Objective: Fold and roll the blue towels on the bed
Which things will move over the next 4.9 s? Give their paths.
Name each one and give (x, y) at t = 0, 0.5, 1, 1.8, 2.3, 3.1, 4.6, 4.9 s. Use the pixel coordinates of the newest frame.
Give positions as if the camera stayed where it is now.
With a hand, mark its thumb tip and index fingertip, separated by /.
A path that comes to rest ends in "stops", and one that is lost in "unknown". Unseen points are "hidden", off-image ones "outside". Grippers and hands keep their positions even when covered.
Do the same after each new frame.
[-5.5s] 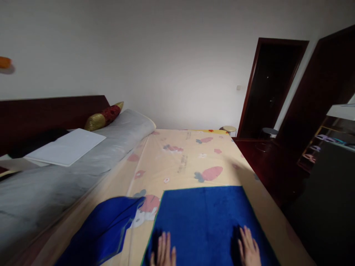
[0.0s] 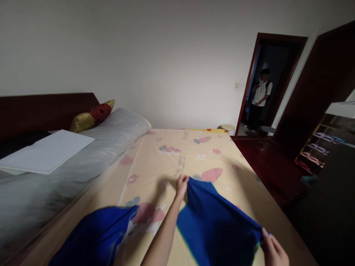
blue towel with green trim: (217, 225) (208, 214) (206, 185) (206, 230) (205, 235) (207, 235) stops
left hand: (190, 174)/(190, 178) (156, 191)/(155, 184) (161, 177)/(161, 174) (166, 265)/outside unknown

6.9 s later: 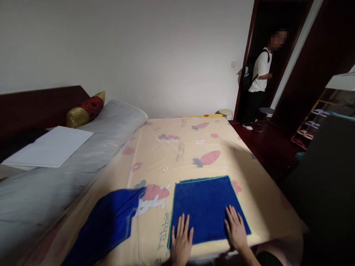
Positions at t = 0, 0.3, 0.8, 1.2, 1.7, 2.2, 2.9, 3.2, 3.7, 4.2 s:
left hand: (192, 231)/(189, 217) (184, 238)/(184, 226) (181, 246)/(188, 239) (172, 239)/(173, 240) (170, 236)/(171, 235) (177, 235)/(175, 238) (191, 234)/(188, 227) (184, 235)/(183, 236) (199, 233)/(200, 226) (199, 232)/(200, 228)
right hand: (225, 223)/(225, 210) (236, 228)/(232, 218) (241, 234)/(235, 227) (246, 225)/(246, 226) (244, 220)/(245, 220) (247, 224)/(247, 223) (208, 242)/(203, 231) (220, 240)/(217, 224) (215, 239)/(209, 235) (226, 234)/(220, 227)

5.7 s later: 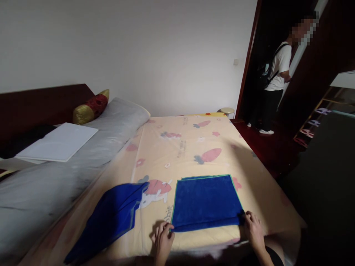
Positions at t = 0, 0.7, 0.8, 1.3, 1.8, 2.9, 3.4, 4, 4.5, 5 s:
left hand: (169, 234)/(174, 229) (168, 231)/(170, 230) (169, 226)/(171, 225) (198, 219)/(199, 216) (176, 229)/(176, 222) (171, 224)/(174, 220) (177, 232)/(179, 221) (173, 235)/(178, 230) (190, 219)/(192, 208) (183, 223)/(184, 210)
right hand: (248, 222)/(243, 216) (247, 218)/(246, 214) (247, 214)/(246, 211) (217, 223)/(214, 215) (241, 216)/(241, 211) (246, 216)/(247, 218) (241, 227)/(236, 213) (242, 224)/(241, 221) (225, 215)/(221, 205) (234, 218)/(232, 206)

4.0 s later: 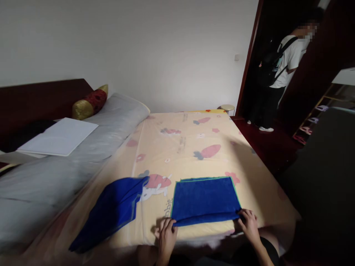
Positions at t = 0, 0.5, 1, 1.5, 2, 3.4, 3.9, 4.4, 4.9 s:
left hand: (172, 226)/(177, 222) (189, 212)/(191, 202) (182, 216)/(184, 203) (181, 216)/(181, 204) (190, 218)/(192, 206) (202, 213)/(204, 202) (200, 211)/(202, 202) (194, 207)/(194, 196) (188, 201)/(187, 192)
right hand: (239, 217)/(238, 214) (223, 208)/(219, 199) (231, 211)/(230, 200) (236, 210)/(235, 201) (226, 212)/(227, 202) (214, 213)/(211, 203) (216, 212)/(213, 203) (221, 205)/(219, 197) (228, 197)/(230, 189)

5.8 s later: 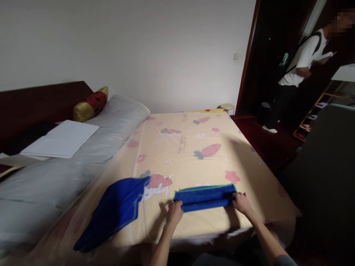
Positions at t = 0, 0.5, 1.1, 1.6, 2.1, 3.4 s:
left hand: (178, 209)/(183, 205) (198, 208)/(199, 198) (201, 205)/(202, 196) (185, 205)/(184, 198) (181, 215)/(185, 204) (183, 202)/(182, 191)

